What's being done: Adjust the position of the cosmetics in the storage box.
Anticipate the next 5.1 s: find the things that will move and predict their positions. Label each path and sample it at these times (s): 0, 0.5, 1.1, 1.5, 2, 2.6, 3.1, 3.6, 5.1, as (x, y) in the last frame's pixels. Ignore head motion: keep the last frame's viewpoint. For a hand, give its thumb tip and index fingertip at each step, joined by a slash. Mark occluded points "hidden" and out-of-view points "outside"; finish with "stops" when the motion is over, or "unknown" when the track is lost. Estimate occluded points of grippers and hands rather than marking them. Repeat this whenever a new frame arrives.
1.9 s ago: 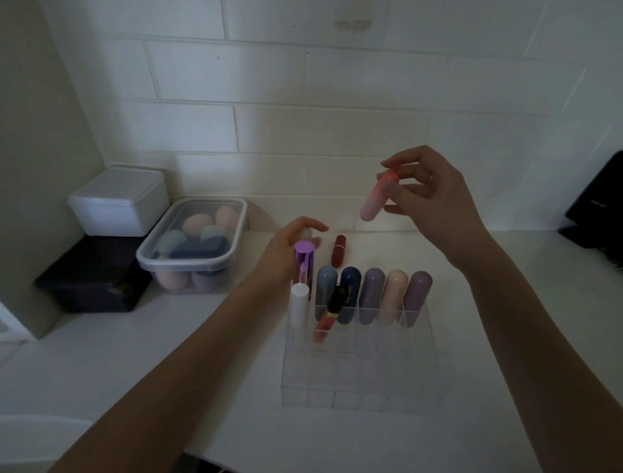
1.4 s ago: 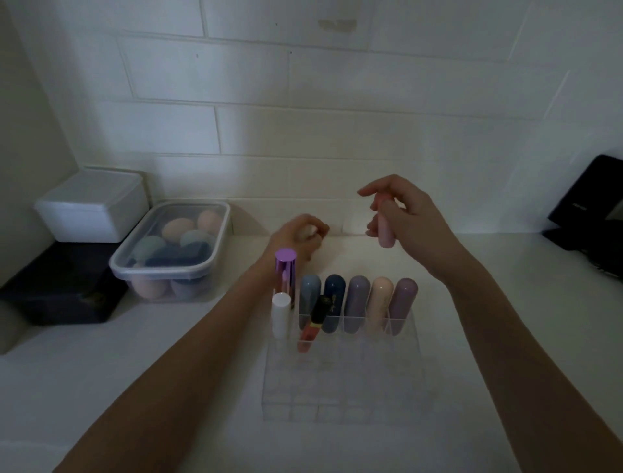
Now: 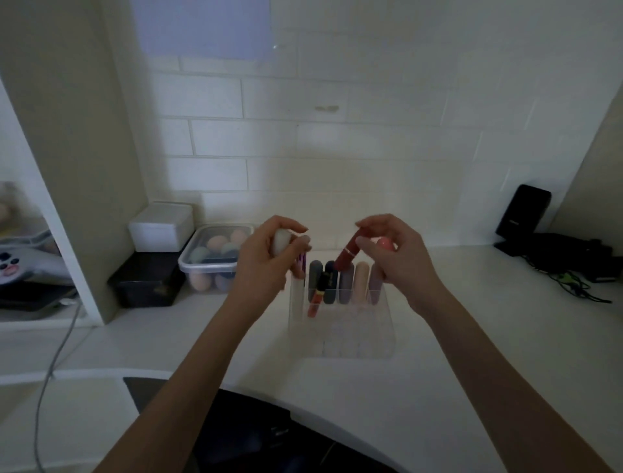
coral-pink gradient tube: (386, 246) (356, 281) (360, 279) (364, 277) (356, 282) (352, 309) (366, 287) (357, 288) (349, 299)
dark red lipstick: (349, 252) (330, 302) (334, 296) stops
rounded off-white tube: (281, 242) (301, 277) (298, 275) (324, 274) (330, 293) (320, 280) (317, 289) (315, 297) hidden
left hand: (308, 237)/(304, 234) (317, 275)/(316, 262) (313, 265)/(313, 261) (327, 267)/(343, 268) (342, 291)/(349, 289) (342, 279)/(332, 261) (332, 281)/(338, 267) (334, 294)/(319, 290) unknown
right hand: (361, 238)/(358, 225) (330, 281)/(326, 276) (352, 249)/(341, 260) (362, 258)/(352, 252) (370, 264)/(378, 270) (344, 293)/(332, 269) (351, 283)/(348, 277) (349, 292)/(351, 260) (342, 284)/(334, 286)

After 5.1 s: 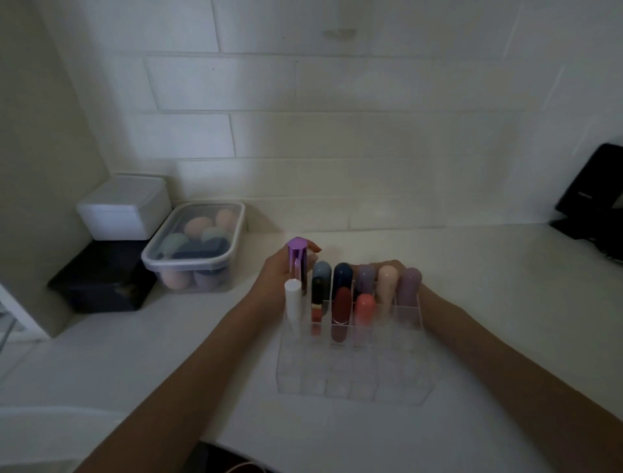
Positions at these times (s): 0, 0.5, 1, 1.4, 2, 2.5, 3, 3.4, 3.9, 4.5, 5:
coral-pink gradient tube: (364, 316) (364, 316) (364, 316) (364, 316) (364, 316) (364, 316) (364, 316) (364, 316) (364, 316) (355, 300) (315, 228)
dark red lipstick: (341, 314) (341, 314) (341, 314) (341, 314) (341, 314) (341, 314) (341, 314) (341, 314) (341, 314) (335, 309) (295, 227)
rounded off-white tube: hidden (272, 265) (279, 274) (285, 283) (299, 301) (401, 316) (403, 318) (429, 304) (410, 323) (397, 312) (345, 235)
pale pink tube: hidden hidden (445, 310) (416, 313) (392, 321) (391, 324) (390, 327) (389, 329) (389, 329) (376, 310) (329, 234)
black-capped lip gloss: (317, 305) (317, 305) (317, 305) (317, 305) (317, 305) (317, 305) (317, 305) (317, 305) (317, 305) (312, 302) (280, 227)
clear lipstick organizer: (354, 351) (354, 351) (354, 351) (354, 351) (354, 351) (354, 351) (354, 351) (354, 351) (354, 351) (346, 344) (307, 256)
right hand: (355, 279)/(346, 282) (422, 272)/(423, 286) (442, 294)/(445, 279) (409, 295)/(433, 292) (392, 300)/(389, 298) (412, 293)/(427, 301) (410, 296)/(416, 298) (427, 288)/(447, 295) (406, 305)/(416, 309) (400, 346)/(389, 323) (346, 257)/(340, 244)

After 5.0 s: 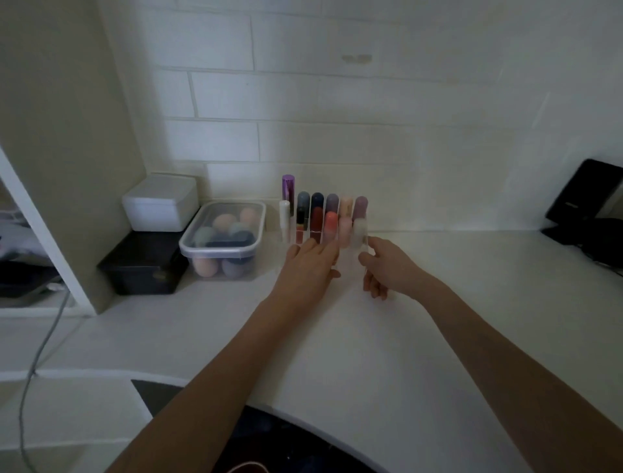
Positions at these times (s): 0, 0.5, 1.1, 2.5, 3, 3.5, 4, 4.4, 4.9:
coral-pink gradient tube: (331, 226) (310, 212) hidden hidden hidden hidden (313, 213) stops
dark red lipstick: (316, 223) (296, 208) stops
rounded off-white tube: (359, 232) (336, 217) hidden hidden hidden hidden hidden (339, 219) (339, 219)
pale pink tube: (345, 231) (323, 217) hidden hidden hidden hidden hidden (326, 218) (326, 218)
black-capped lip gloss: (301, 224) (284, 210) (285, 206) (290, 208) stops
clear lipstick organizer: (325, 251) (305, 234) (310, 233) stops
left hand: (338, 269)/(332, 211) (321, 249)/(316, 200) (303, 243)/(306, 238) (315, 255)/(323, 254) (315, 260)/(322, 255) (316, 259)/(324, 256) (315, 255)/(325, 256) (317, 252)/(327, 256) (315, 252)/(322, 250)
right hand: (360, 252)/(353, 242) (339, 234)/(335, 224) (287, 196)/(279, 188) (286, 198)/(284, 194) (280, 196)/(276, 193) (282, 197)/(271, 188) (299, 182)/(287, 172) (334, 189)/(330, 187) (332, 160)/(331, 159)

